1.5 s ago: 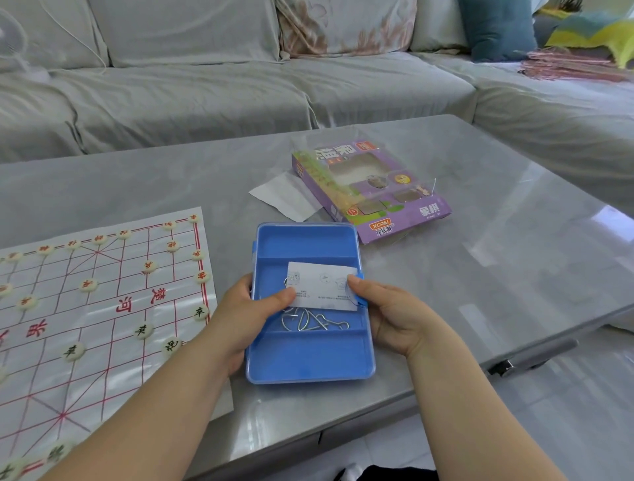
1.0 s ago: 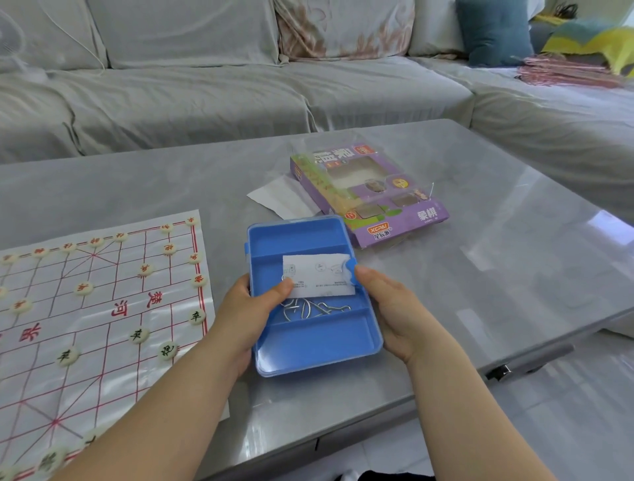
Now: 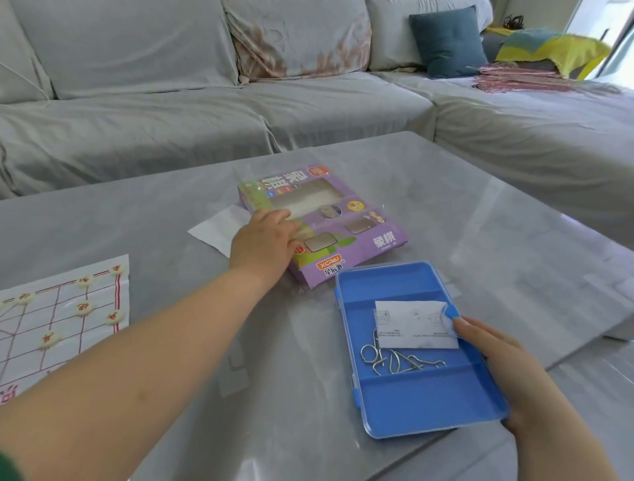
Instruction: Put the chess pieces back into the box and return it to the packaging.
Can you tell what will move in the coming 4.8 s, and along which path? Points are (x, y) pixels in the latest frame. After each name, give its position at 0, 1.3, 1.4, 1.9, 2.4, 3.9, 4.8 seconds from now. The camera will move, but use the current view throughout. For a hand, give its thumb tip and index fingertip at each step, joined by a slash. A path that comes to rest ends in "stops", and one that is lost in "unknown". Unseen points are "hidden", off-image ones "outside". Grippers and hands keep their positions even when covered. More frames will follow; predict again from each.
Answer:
blue plastic case with clear lid: (414, 345) (346, 370) (330, 372) (248, 356) (259, 370) (263, 378) (212, 322)
clear plastic packaging tray: (319, 218) (258, 438) (230, 456) (237, 434) (258, 424) (265, 413) (230, 364)
left hand: (299, 230)/(298, 213) outside outside (165, 400)/(141, 353) (193, 402)/(189, 355) (211, 380)/(164, 339) (167, 337)/(132, 320)
right hand: (446, 317)/(436, 319) (386, 337)/(374, 350) (368, 337)/(358, 350) (281, 315)/(268, 320) (303, 316)/(307, 306) (312, 349)/(337, 314) (336, 332)/(326, 327)

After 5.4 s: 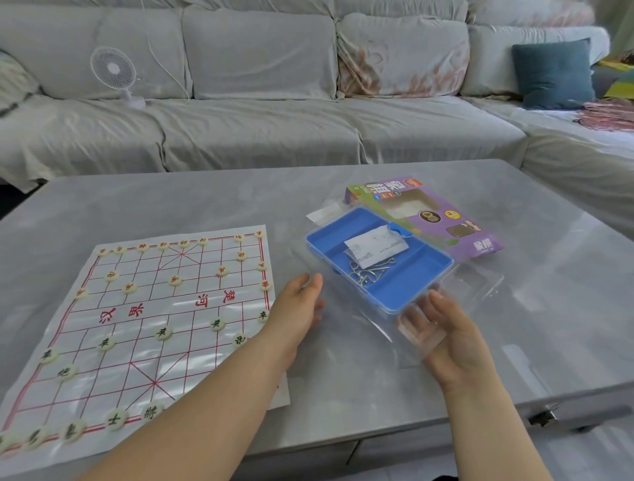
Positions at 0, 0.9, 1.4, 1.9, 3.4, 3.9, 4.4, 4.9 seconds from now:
blue plastic case with clear lid: (379, 258) hidden hidden (519, 269) (340, 235) (350, 235) (394, 233) (522, 270)
clear plastic packaging tray: (394, 283) hidden hidden (539, 292) (356, 253) (364, 253) (411, 255) (543, 297)
purple cardboard chess box: (422, 216) (422, 216) (420, 221) (408, 227) (401, 237) (401, 237) (401, 237) (409, 247)
left hand: (316, 273)/(314, 271) (429, 290)/(424, 254) (419, 256)/(430, 238) (398, 262)/(398, 257) (219, 240)/(210, 235) (227, 233)/(215, 231) (302, 256)/(303, 246) (397, 299)/(406, 261)

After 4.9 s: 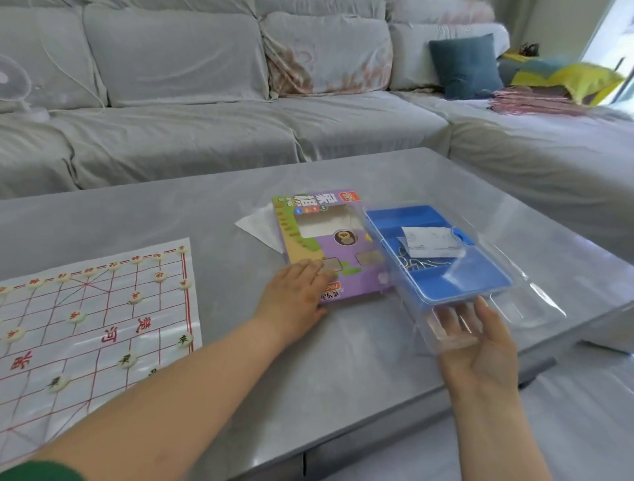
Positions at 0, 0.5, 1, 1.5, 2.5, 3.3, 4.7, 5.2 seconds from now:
blue plastic case with clear lid: (436, 253) (446, 251) (448, 294) (388, 306) (394, 302) (378, 290) (328, 278) (298, 203)
clear plastic packaging tray: (456, 276) (467, 276) (473, 319) (413, 330) (415, 326) (396, 311) (330, 281) (302, 196)
purple cardboard chess box: (332, 243) (333, 231) (314, 222) (314, 226) (315, 238) (296, 235) (325, 271) (297, 208)
left hand: (330, 298)/(335, 257) (308, 250)/(305, 232) (296, 222)/(288, 213) (295, 229)/(290, 220) (294, 293)/(306, 266) (287, 257)/(287, 280) (232, 233)/(242, 263) (211, 145)/(232, 153)
right hand: (465, 295)/(467, 282) (480, 297)/(489, 294) (515, 339)/(523, 332) (470, 339)/(459, 328) (456, 332)/(447, 319) (424, 318)/(422, 308) (393, 258)/(426, 241) (348, 171)/(374, 148)

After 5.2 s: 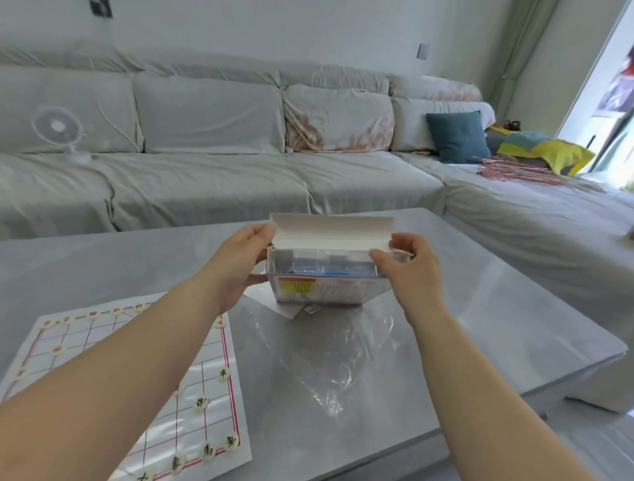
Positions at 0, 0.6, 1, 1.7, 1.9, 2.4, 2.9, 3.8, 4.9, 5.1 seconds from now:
blue plastic case with clear lid: (332, 268) hidden hidden hidden hidden hidden hidden (405, 254) (400, 243) (399, 241)
clear plastic packaging tray: (335, 263) (332, 220) (330, 211) hidden hidden hidden hidden hidden hidden hidden
purple cardboard chess box: (332, 273) (331, 248) (329, 243) (326, 240) (326, 240) (326, 244) (338, 294) (412, 271) (406, 254) (405, 253)
left hand: (274, 224)/(285, 228) (287, 197)/(294, 206) (295, 186)/(294, 179) (301, 193)/(291, 182) (293, 182)/(294, 182) (295, 211)/(300, 188) (298, 307)/(300, 273) (331, 337)/(320, 309) stops
right hand: (370, 247)/(389, 231) (372, 207)/(388, 191) (389, 183)/(369, 186) (365, 193)/(361, 183) (369, 194)/(365, 183) (366, 208)/(365, 199) (389, 267)/(411, 272) (442, 289)/(444, 280) (390, 275)/(395, 261) (388, 274)/(399, 257)

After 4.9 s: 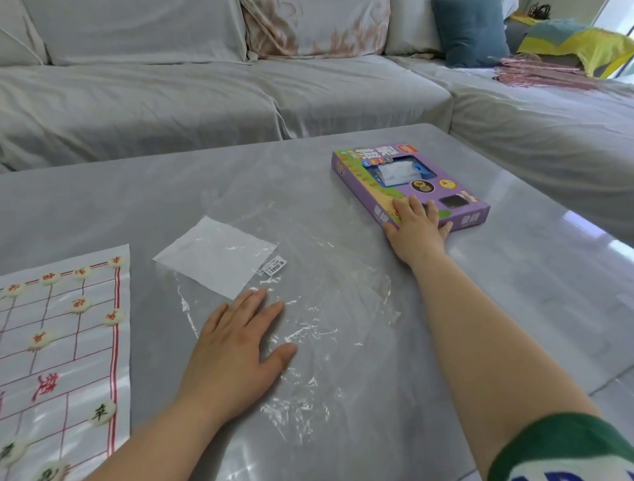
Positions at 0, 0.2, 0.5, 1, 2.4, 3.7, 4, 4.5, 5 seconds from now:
clear plastic wrapper: (295, 317) (295, 317) (294, 321) (292, 368) (168, 405) (106, 370) (94, 334) (83, 352) outside
white paper tissue: (215, 256) (215, 256) (215, 256) (215, 256) (215, 256) (202, 250) (207, 241) (195, 240) outside
left hand: (291, 337)/(284, 279) (297, 329)/(283, 279) (294, 342)/(288, 296) (206, 339)/(163, 307) (125, 401)/(118, 404) (61, 329)/(42, 311) (56, 300)/(39, 289) (40, 302)/(40, 287) outside
right hand: (386, 221)/(392, 200) (382, 219)/(399, 192) (331, 276)/(349, 239) (356, 307)/(362, 295) (330, 464)/(280, 319) (238, 252)/(257, 233) (241, 247)/(245, 240) (211, 219)/(195, 202) (73, 399)/(73, 374)

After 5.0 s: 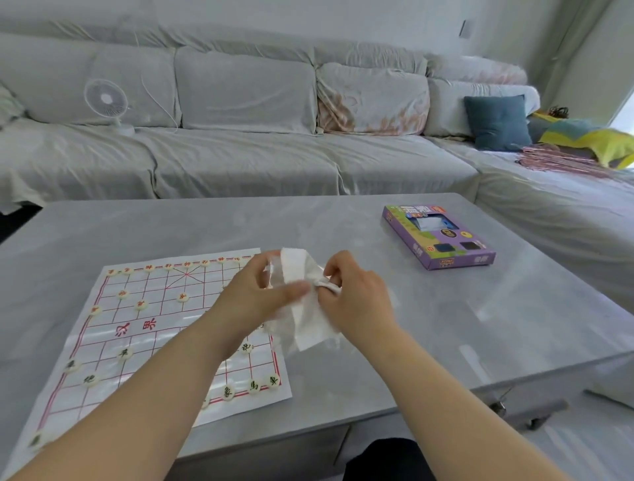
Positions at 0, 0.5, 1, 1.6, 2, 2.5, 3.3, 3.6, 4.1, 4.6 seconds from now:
clear plastic wrapper: (302, 307) (285, 306) (242, 354) outside outside outside outside outside hidden hidden
white paper tissue: (307, 300) (299, 302) (236, 332) outside outside outside outside outside hidden hidden
left hand: (307, 280)/(298, 258) (286, 271)/(282, 229) (213, 326)/(225, 311) outside outside outside outside outside outside outside
right hand: (321, 276)/(324, 267) (305, 292)/(304, 294) (257, 316)/(248, 316) outside outside outside outside outside outside outside

